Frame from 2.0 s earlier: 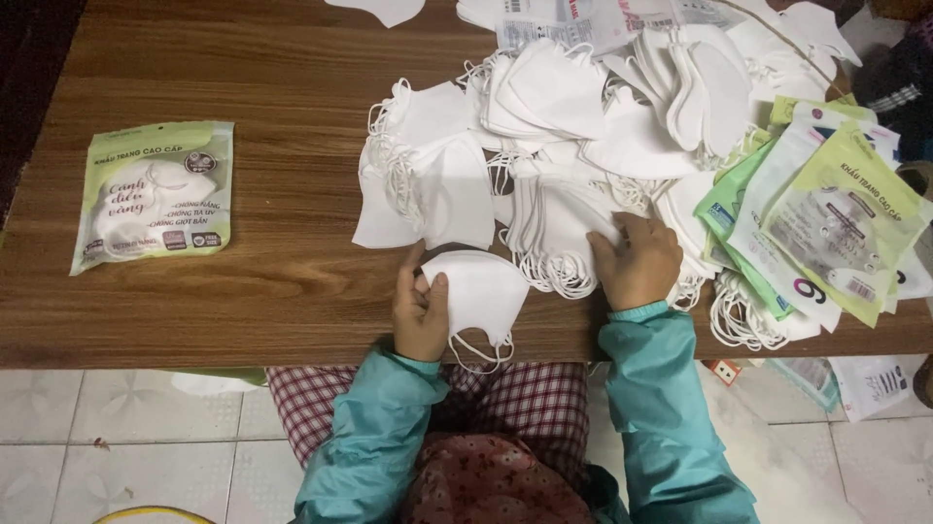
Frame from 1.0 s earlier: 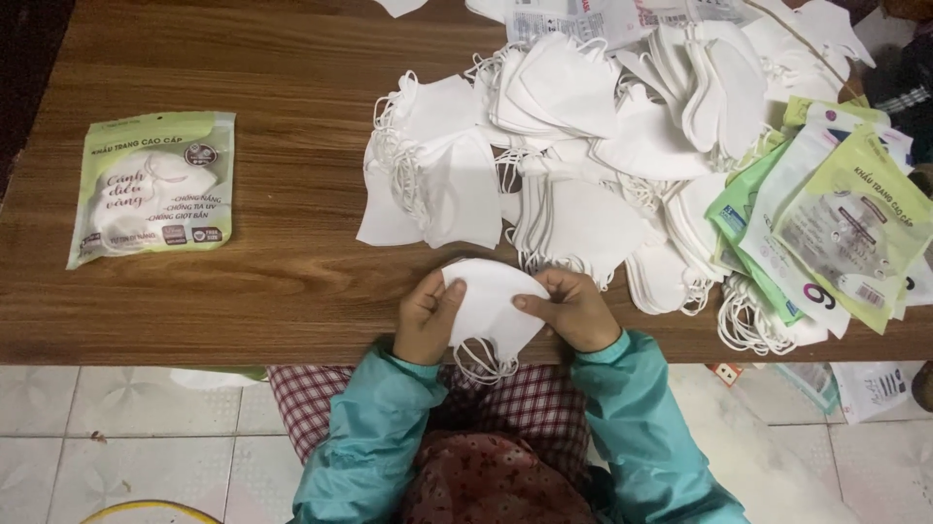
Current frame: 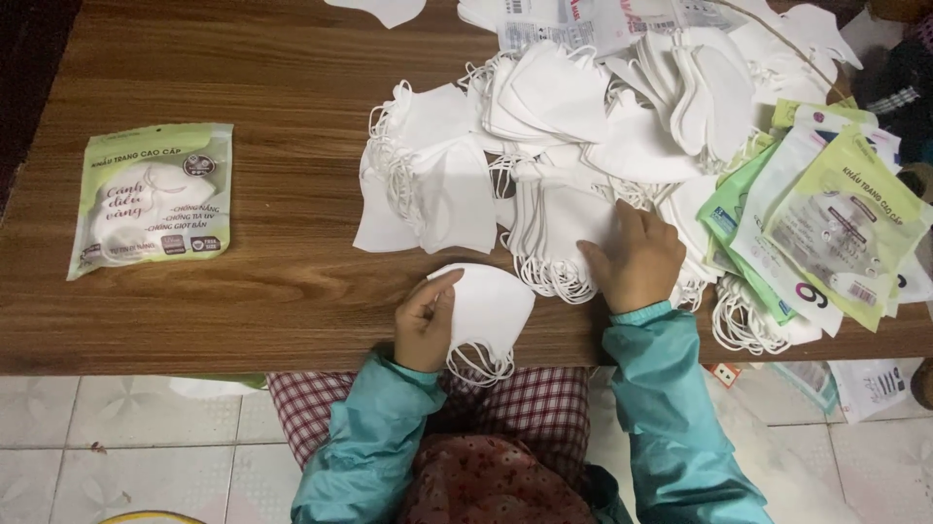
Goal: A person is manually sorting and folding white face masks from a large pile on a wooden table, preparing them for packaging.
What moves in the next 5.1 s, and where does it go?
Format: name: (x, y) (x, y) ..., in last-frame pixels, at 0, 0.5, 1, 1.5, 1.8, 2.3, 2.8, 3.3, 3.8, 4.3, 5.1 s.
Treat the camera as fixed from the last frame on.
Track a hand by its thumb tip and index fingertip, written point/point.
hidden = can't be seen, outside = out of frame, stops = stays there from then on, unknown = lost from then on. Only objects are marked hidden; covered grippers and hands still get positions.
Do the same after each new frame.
white face mask: (485, 309) (466, 306) hidden hidden hidden hidden hidden hidden hidden hidden hidden
white face mask: (579, 224) (540, 289) (487, 312) (489, 311) (490, 312) hidden hidden hidden hidden hidden hidden
white face mask: hidden hidden (582, 223) (582, 223) (582, 227) (526, 297) (491, 311) (486, 306) (494, 314) (490, 308) (487, 300)
left hand: (451, 291)/(463, 275) (445, 284)/(461, 275) (440, 286)/(452, 282) (441, 285)/(453, 282) (443, 284)/(453, 281) (442, 280)/(453, 278) (439, 277)/(461, 292) (428, 277)/(451, 283) (432, 279)/(453, 282) (451, 290)/(440, 256) (459, 296)/(464, 274)
right hand: (582, 245)/(621, 204) (559, 270)/(568, 253) (553, 257)/(563, 245) (578, 250)/(624, 208) (598, 238)/(619, 221) (550, 277)/(555, 267) (511, 297)/(513, 275) (536, 278)/(535, 277) (528, 289)/(526, 281) (566, 244)/(595, 215) (590, 241)/(618, 227)

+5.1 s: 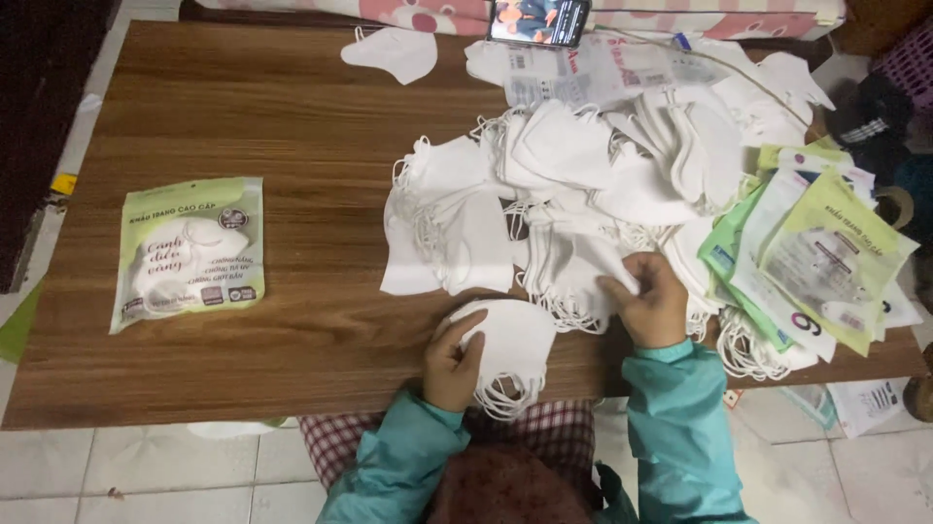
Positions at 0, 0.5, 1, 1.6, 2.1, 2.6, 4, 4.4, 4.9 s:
white face mask: (601, 262) (504, 341) (516, 333) (517, 334) hidden hidden hidden hidden hidden
white face mask: hidden (590, 264) (590, 264) (594, 268) (543, 326) (514, 337) (518, 334) hidden hidden
white face mask: hidden hidden hidden hidden hidden (585, 257) (600, 261) (526, 334) (521, 335)
left hand: (480, 336)/(484, 315) (491, 327)/(490, 322) (487, 313)/(490, 317) (489, 314)/(491, 317) (477, 308)/(491, 319) (484, 311)/(495, 319) (488, 316)/(472, 280) (481, 311)/(491, 305) (485, 315)/(486, 314)
right hand: (598, 279)/(624, 265) (503, 358)/(512, 320) (576, 282)/(613, 241) (618, 266)/(624, 260) (559, 303)/(564, 290) (525, 315)/(531, 304) (622, 271)/(629, 263) (535, 322)/(543, 311) (589, 281)/(613, 250)

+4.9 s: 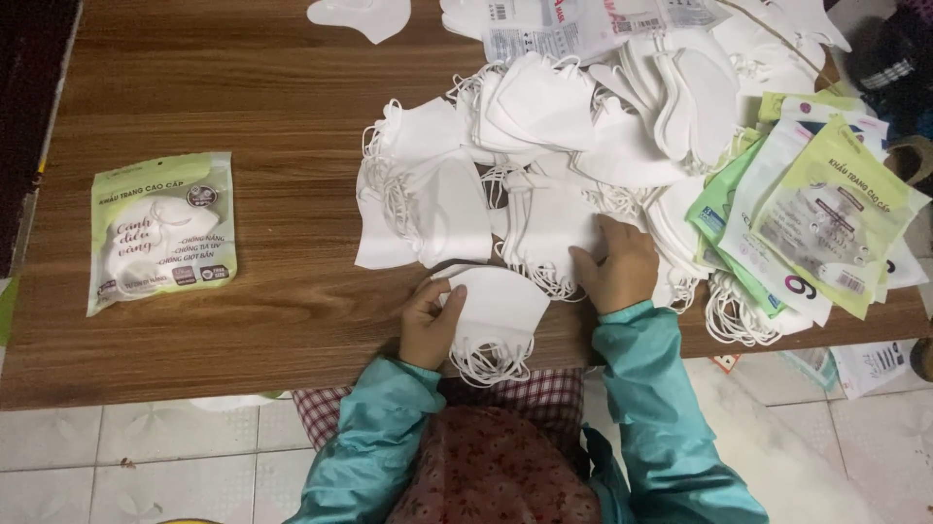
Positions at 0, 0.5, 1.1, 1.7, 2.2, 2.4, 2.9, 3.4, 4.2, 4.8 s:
white face mask: (564, 229) (564, 233) (506, 305) (497, 308) (498, 309) (498, 309) (486, 308) hidden hidden hidden
white face mask: hidden hidden (561, 227) (561, 227) (561, 227) (559, 230) (567, 264) (498, 308) (498, 309) hidden
white face mask: hidden hidden hidden hidden hidden hidden hidden (560, 231) (566, 223) (505, 312)
right hand: (574, 252)/(600, 219) (583, 250)/(594, 237) (532, 300)/(540, 272) (561, 264)/(574, 241) (581, 252)/(604, 231) (585, 250)/(603, 236) (581, 264)/(601, 260) (510, 311)/(521, 301) (594, 242)/(600, 230) (528, 318)/(530, 295)

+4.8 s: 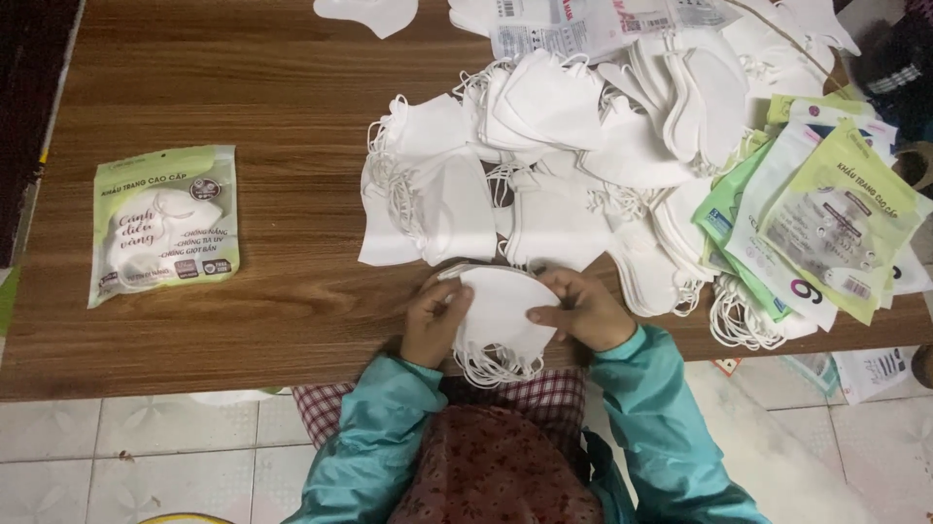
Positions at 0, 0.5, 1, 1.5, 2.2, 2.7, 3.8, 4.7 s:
stack of white face masks: (496, 309) (499, 307) (499, 306) (498, 306) (499, 306) (501, 307) (494, 309) (431, 310)
white face mask: (560, 224) (560, 224) (553, 223) (576, 233) (508, 307) (507, 309) hidden hidden
white face mask: hidden hidden hidden hidden (554, 220) (554, 220) (523, 306) (432, 311)
left hand: (469, 288)/(473, 285) (469, 288)/(471, 286) (470, 287)/(471, 284) (469, 287)/(472, 286) (466, 284)/(473, 286) (465, 284)/(472, 283) (448, 289)/(460, 281) (380, 294)/(396, 293)
right hand: (530, 315)/(533, 292) (566, 242)/(586, 206) (570, 238)/(590, 211) (619, 223)/(627, 216) (525, 287)/(529, 279) (564, 248)/(590, 215) (561, 281)/(569, 268) (573, 241)/(580, 233)

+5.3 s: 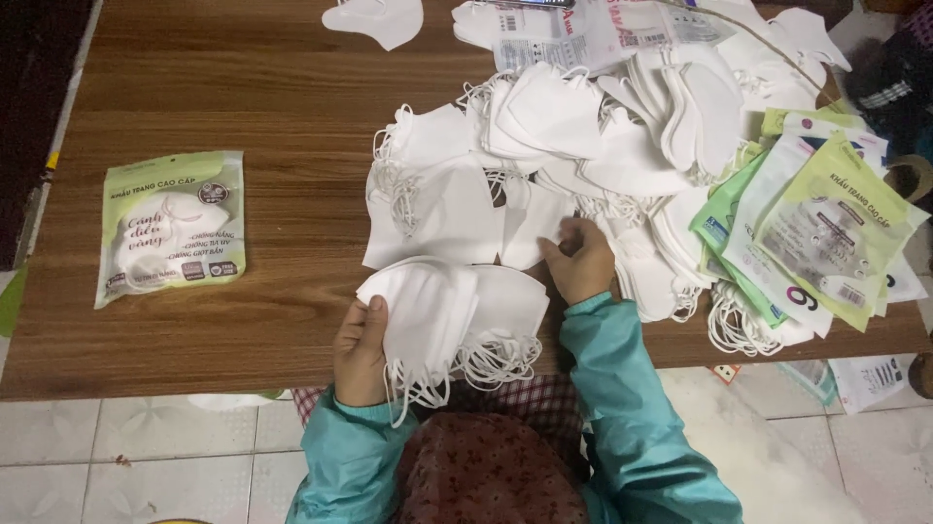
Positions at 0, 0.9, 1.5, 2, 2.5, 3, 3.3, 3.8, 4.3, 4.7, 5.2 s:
stack of white face masks: (420, 313) (377, 308) (359, 314) (350, 315) (351, 315) (357, 315) (380, 315) (430, 325) (432, 327) (444, 330) (452, 324)
white face mask: (420, 314) (374, 311) (356, 315) (346, 317) (347, 317) (354, 317) (377, 316) (430, 328) (432, 330) (444, 333) (450, 327)
small bunch of white face masks: (536, 221) (547, 274) (532, 294) (583, 278) (574, 356) (500, 296) (558, 262) hidden hidden hidden hidden
pile of white face masks: (506, 306) (506, 306) (506, 306) (506, 306) (506, 306) (483, 307) (544, 271) (553, 267) stops
white face mask: hidden hidden hidden hidden hidden hidden hidden (558, 266) (558, 266) (557, 268) (524, 358)
left hand: (371, 300)/(386, 304) (325, 307)/(339, 303) (312, 305)/(331, 299) (296, 320)/(311, 308) (288, 318)/(304, 314) (297, 314)/(312, 307) (319, 309)/(336, 305) (379, 311)/(391, 307) (380, 310)/(395, 310) (397, 311)/(411, 311) (423, 315)/(433, 302)
right hand: (543, 243)/(563, 226) (579, 252)/(572, 221) (558, 280)/(531, 236) (673, 315)/(650, 287) (574, 306)/(568, 294) (452, 327)/(454, 287) (511, 287)/(522, 250) (547, 255)/(551, 227) (542, 267)/(548, 237) (556, 255)/(555, 243) (525, 312)/(523, 298)

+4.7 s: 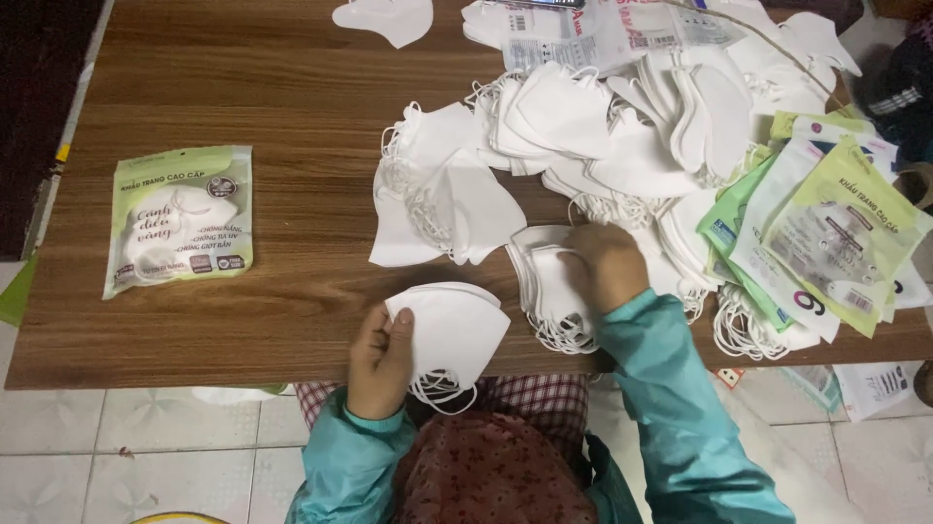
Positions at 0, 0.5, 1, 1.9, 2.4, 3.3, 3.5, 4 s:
stack of white face masks: (449, 330) (457, 324) (472, 348) (463, 328) (464, 330) (477, 338) stops
white face mask: (563, 271) (528, 360) (484, 355) (464, 331) (466, 333) hidden hidden hidden
white face mask: hidden hidden (573, 272) (573, 272) (570, 271) (483, 341) (474, 336) (476, 337)
left hand: (402, 309)/(416, 310) (428, 315)/(438, 302) (455, 329)/(461, 308) (426, 316)/(445, 298) (429, 317)/(446, 300) (448, 324)/(455, 311) (433, 320)/(441, 307) (436, 320)/(441, 308)
right hand: (562, 257)/(561, 246) (530, 314)/(528, 300) (476, 323)/(477, 311) (558, 284)/(577, 242) (563, 277)/(572, 254) (520, 298)/(527, 283) (568, 286)/(588, 247) (570, 288)/(590, 247)

